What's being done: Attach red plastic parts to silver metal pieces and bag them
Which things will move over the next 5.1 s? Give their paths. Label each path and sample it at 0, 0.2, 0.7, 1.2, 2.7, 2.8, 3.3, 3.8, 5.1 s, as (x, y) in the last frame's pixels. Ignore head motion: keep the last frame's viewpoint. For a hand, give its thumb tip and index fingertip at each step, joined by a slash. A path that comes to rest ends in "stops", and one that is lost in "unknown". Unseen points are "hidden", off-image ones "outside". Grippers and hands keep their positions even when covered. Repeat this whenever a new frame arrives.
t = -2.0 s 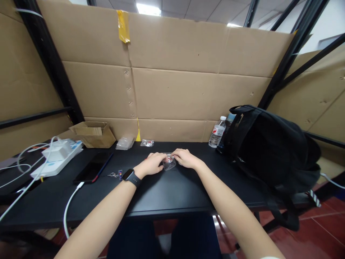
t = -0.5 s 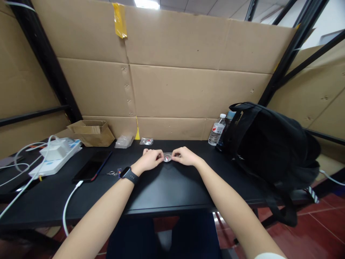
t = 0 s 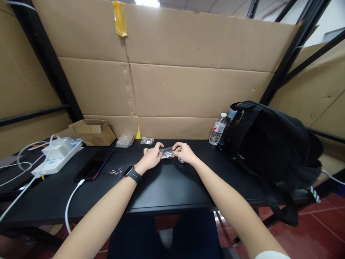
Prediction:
small clear bag with silver and red piece: (168, 153) (168, 155) (167, 157) (169, 157) (168, 154) (168, 154) (168, 158) (160, 143) (158, 141)
left hand: (160, 154)/(164, 148) (161, 155)/(166, 154) (164, 156)/(167, 158) (166, 159)/(168, 157) (164, 153)/(161, 156) (164, 152)/(162, 155) (164, 156)/(162, 158) (148, 146)/(147, 143) (147, 152)/(147, 154)
right hand: (174, 154)/(172, 151) (175, 155)/(170, 152) (175, 157)/(169, 156) (174, 156)/(170, 157) (171, 152)/(172, 155) (171, 153)/(171, 150) (170, 164)/(167, 155) (164, 145)/(161, 142) (183, 163)/(177, 154)

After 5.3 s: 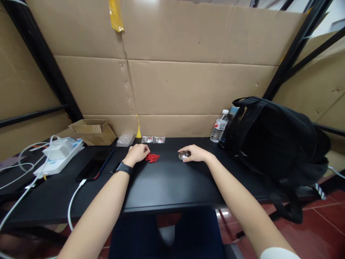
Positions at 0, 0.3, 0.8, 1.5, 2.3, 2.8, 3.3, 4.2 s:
round silver metal piece: (184, 154) (184, 154) (184, 154) (183, 153) (180, 147) (168, 146) (167, 147) (168, 149)
small red plastic part: hidden hidden hidden hidden (156, 145) (165, 145) (163, 145) hidden
left hand: (149, 151)/(148, 153) (148, 151)/(148, 153) (148, 152)/(147, 154) (147, 153)/(145, 155) (157, 148)/(157, 146) (166, 147)/(166, 147) (168, 146)/(168, 148) (171, 148)/(171, 150)
right hand: (184, 162)/(178, 152) (184, 162)/(178, 152) (184, 162)/(178, 153) (184, 161)/(178, 154) (181, 152)/(177, 144) (169, 152)/(167, 140) (168, 153)/(166, 142) (170, 156)/(168, 140)

